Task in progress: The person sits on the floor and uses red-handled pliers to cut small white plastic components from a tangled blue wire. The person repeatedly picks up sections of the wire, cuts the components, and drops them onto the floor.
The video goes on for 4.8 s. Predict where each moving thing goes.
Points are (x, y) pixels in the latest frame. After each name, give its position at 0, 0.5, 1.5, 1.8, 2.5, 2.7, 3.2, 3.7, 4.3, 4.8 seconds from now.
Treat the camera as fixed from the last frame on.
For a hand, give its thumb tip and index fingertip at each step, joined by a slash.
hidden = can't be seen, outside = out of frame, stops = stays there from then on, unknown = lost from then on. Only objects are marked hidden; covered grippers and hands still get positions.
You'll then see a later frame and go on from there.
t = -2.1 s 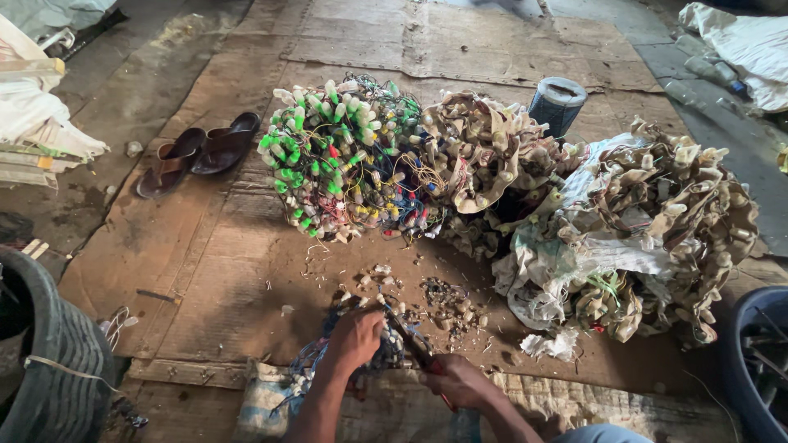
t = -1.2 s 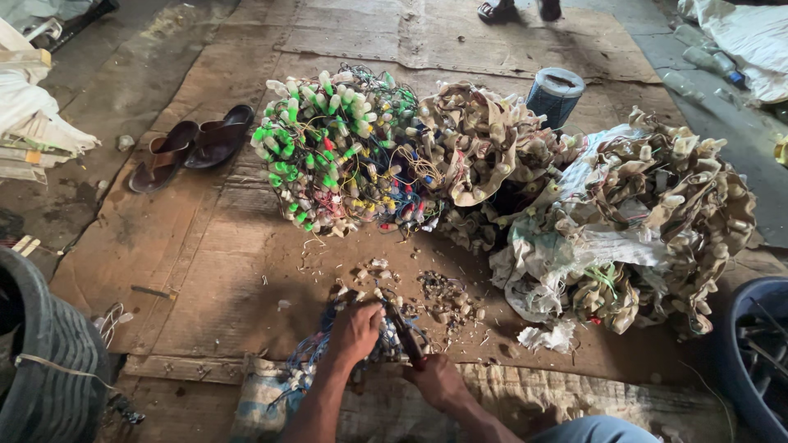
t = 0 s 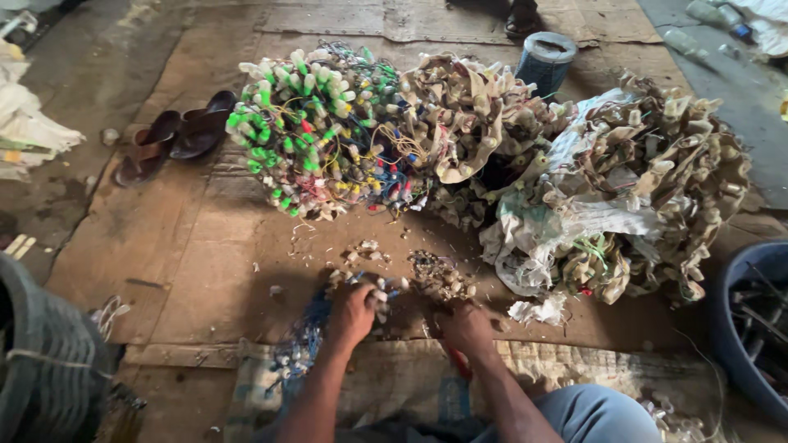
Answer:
red-handled pliers: (448, 342) (458, 330) (458, 330) (458, 330) (458, 330) (458, 330) (458, 330) (458, 330) (458, 330) (447, 324)
left hand: (372, 299)/(374, 290) (337, 288)/(337, 283) (389, 332)/(388, 326) (385, 329)/(387, 320) (384, 298)/(382, 301) (386, 298)/(383, 298) (390, 310)/(387, 299) (390, 306)/(390, 306) (377, 293)/(379, 290) (371, 290)/(371, 285)
right hand: (438, 317)/(449, 311) (401, 315)/(412, 288) (408, 312)/(408, 321) (403, 315)/(399, 311) (417, 298)/(418, 294) (407, 299)/(407, 281) (410, 301)/(408, 301) (391, 254)/(387, 240) (368, 289)/(375, 269) (447, 338)/(463, 338)

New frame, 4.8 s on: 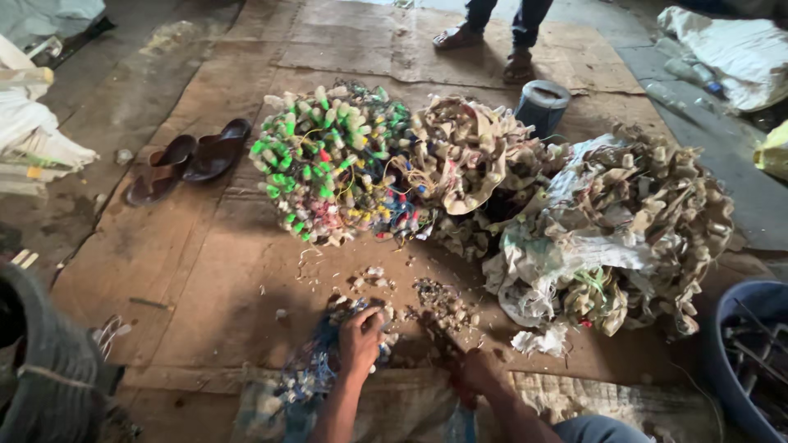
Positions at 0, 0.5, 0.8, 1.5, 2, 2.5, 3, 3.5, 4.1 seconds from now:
red-handled pliers: (452, 353) (415, 352) (405, 354) (408, 349) (423, 340) (439, 350) (467, 352) stops
tangled blue wire with small white components: (332, 349) (330, 350) (330, 348) (333, 346) (327, 346) (332, 346) (354, 341) (341, 345) (338, 346)
left hand: (381, 317)/(381, 313) (373, 314)/(368, 308) (372, 311)/(366, 302) (381, 313)/(381, 310) (367, 310)/(369, 305) (357, 300)/(366, 299) (322, 304)/(327, 299) (401, 321)/(397, 318) (392, 328)/(393, 324)
right hand: (453, 368)/(468, 368) (416, 369)/(429, 394) (409, 380)/(420, 395) (406, 372)/(419, 380) (411, 354)/(415, 375) (442, 366)/(450, 366) (384, 321)/(373, 302) (408, 312)/(409, 315) (411, 325)/(410, 315)

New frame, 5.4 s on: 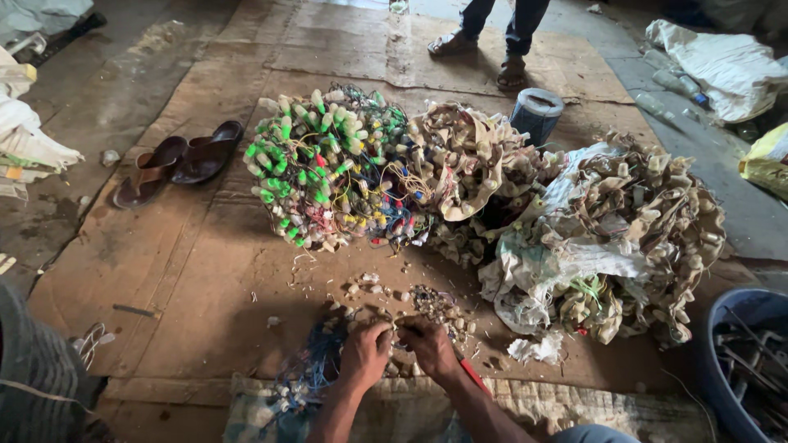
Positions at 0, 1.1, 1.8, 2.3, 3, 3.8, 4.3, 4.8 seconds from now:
red-handled pliers: (464, 365) (424, 346) (411, 359) (409, 356) (407, 354) (432, 357) (455, 368) (448, 388)
tangled blue wire with small white components: (327, 358) (321, 357) (319, 361) (321, 358) (319, 359) (337, 350) (347, 350) (340, 340)
left hand: (391, 332)/(389, 323) (376, 317)/(374, 316) (374, 318)/(371, 312) (378, 321)/(375, 314) (376, 327)/(380, 318) (335, 302)/(332, 296) (328, 312)/(328, 310) (355, 361)/(348, 339)
right hand: (401, 331)/(396, 322) (430, 364)/(436, 380) (417, 381)/(425, 386) (415, 379)/(423, 389) (406, 371)/(414, 388) (431, 367)/(444, 370) (412, 351)/(414, 338) (410, 360)/(409, 351)

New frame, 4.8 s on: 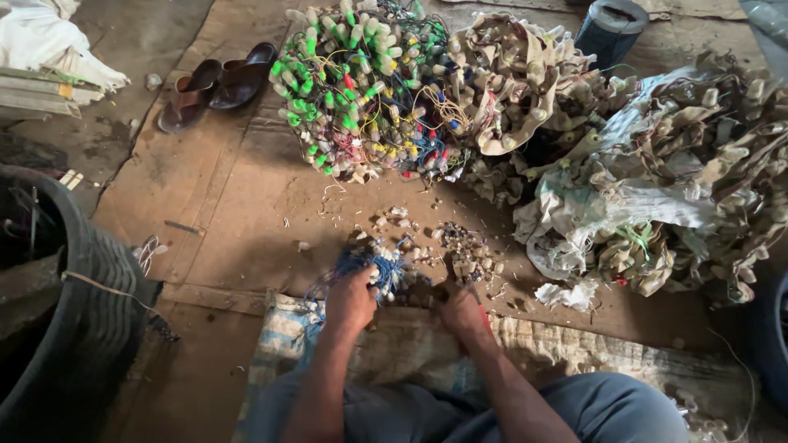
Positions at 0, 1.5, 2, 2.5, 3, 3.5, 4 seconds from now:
tangled blue wire with small white components: (367, 271) (373, 295) (363, 289) (347, 300) stops
left hand: (379, 291)/(374, 271) (339, 301)/(349, 287) (386, 278)/(375, 269) (391, 274)/(385, 255) (413, 268)/(412, 259) (412, 270)/(410, 264) (411, 265)/(408, 266)
right hand: (435, 298)/(435, 290) (443, 285)/(434, 262) (432, 282)/(440, 273) (407, 272)/(406, 263) (426, 255)/(427, 273) (425, 259)/(424, 269) (423, 258)/(422, 265)

